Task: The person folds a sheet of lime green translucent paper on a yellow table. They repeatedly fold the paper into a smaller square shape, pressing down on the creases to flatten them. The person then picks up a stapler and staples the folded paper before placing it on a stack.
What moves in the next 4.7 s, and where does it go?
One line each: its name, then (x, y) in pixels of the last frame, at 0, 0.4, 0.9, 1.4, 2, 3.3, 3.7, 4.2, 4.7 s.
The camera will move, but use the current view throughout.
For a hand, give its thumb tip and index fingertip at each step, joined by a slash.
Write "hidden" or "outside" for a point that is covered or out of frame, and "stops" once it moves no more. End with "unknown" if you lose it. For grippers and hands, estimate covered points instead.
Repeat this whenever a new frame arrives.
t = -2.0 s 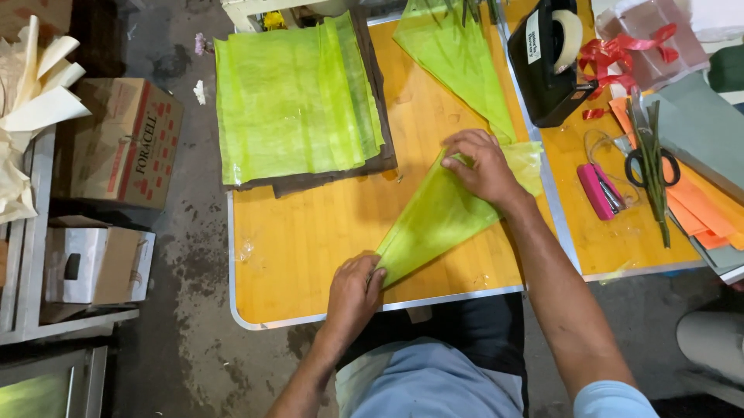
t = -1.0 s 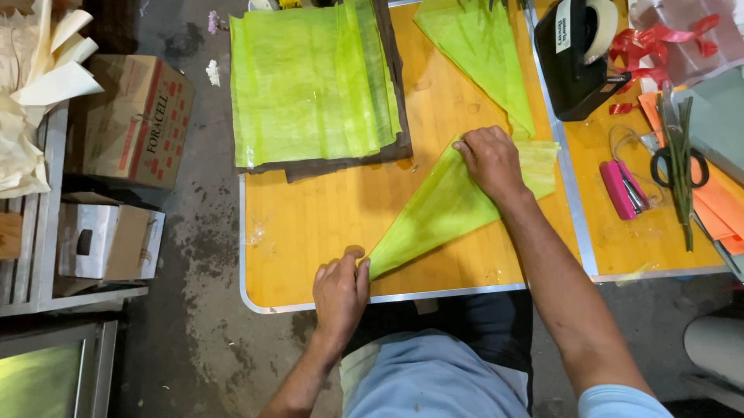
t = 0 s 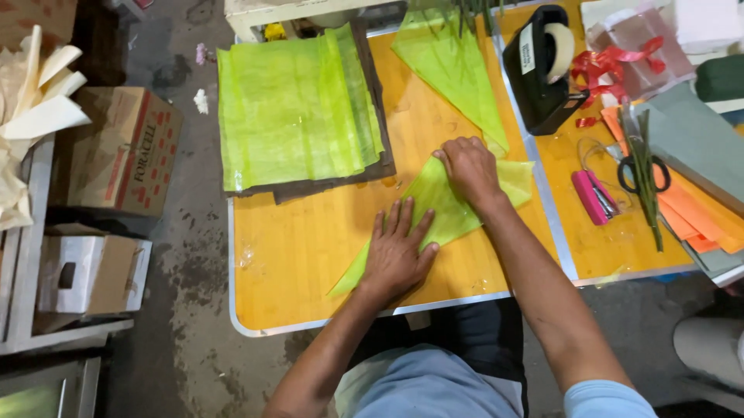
folded lime green paper: (442, 211) (478, 187) (445, 205) (433, 209) (435, 204) (446, 207) stops
right hand: (436, 152)/(447, 156) (410, 198)/(411, 185) (475, 185)/(475, 161) (432, 186)/(429, 162) (444, 211)/(441, 185) (603, 233)/(615, 236) (618, 237)/(621, 243) (605, 229)/(618, 234) (621, 241)/(619, 243)

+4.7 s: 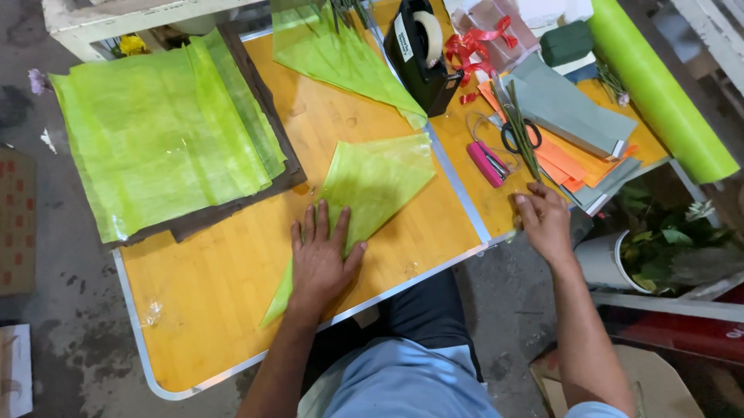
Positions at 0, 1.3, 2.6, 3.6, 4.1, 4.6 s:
right hand: (517, 196)/(516, 198) (518, 198)/(511, 192) (526, 188)/(526, 170) (531, 180)/(538, 165) (414, 208)/(406, 192) (338, 177)/(333, 152)

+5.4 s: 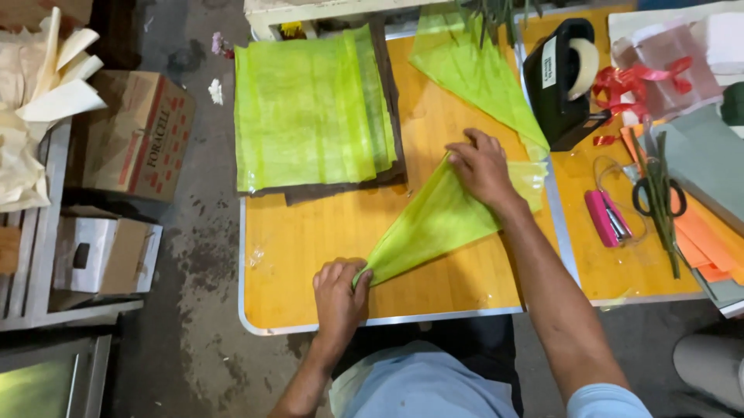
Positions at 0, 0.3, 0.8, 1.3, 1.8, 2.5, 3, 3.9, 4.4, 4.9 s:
folded lime green paper: (444, 218) (444, 211) (442, 211) (461, 192) (436, 216) (431, 218) (446, 220) (450, 229) (456, 212) (430, 217)
pink stapler: (607, 217) (607, 217) (607, 217) (607, 217) (607, 217) (607, 217) (599, 208) (452, 175) (544, 165) (597, 205)
left hand: (372, 272)/(366, 267) (361, 265)/(358, 272) (391, 250)/(385, 225) (432, 249)/(420, 216) (431, 239)/(418, 206) (429, 179)/(426, 179) (432, 185)/(434, 183) (440, 186)/(439, 189) (432, 189)/(430, 188) (399, 206)/(403, 206)
right hand: (452, 158)/(450, 149) (458, 149)/(459, 150) (448, 153)/(457, 155) (416, 218)/(413, 201) (438, 196)/(441, 170) (444, 193)/(449, 169) (586, 213)/(612, 203) (448, 200)/(445, 168) (519, 190)/(544, 154) (522, 156)/(522, 134)

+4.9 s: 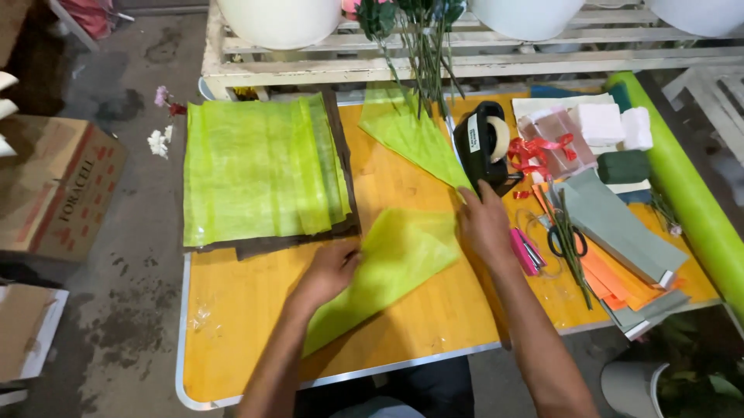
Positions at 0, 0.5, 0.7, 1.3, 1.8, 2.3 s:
folded lime green paper: (388, 267) (371, 234) (401, 212) (412, 187) (418, 197) (428, 169)
folded lime green paper: (413, 137) (403, 135) (385, 133) (388, 123) (394, 130) (403, 224)
left hand: (358, 258)/(362, 257) (339, 248)/(343, 241) (374, 224)/(372, 219) (389, 195)/(369, 170) (395, 195)/(396, 177) (405, 161)/(386, 134)
right hand: (463, 210)/(461, 191) (435, 216)/(431, 200) (433, 231)/(429, 220) (440, 218)/(440, 206) stops

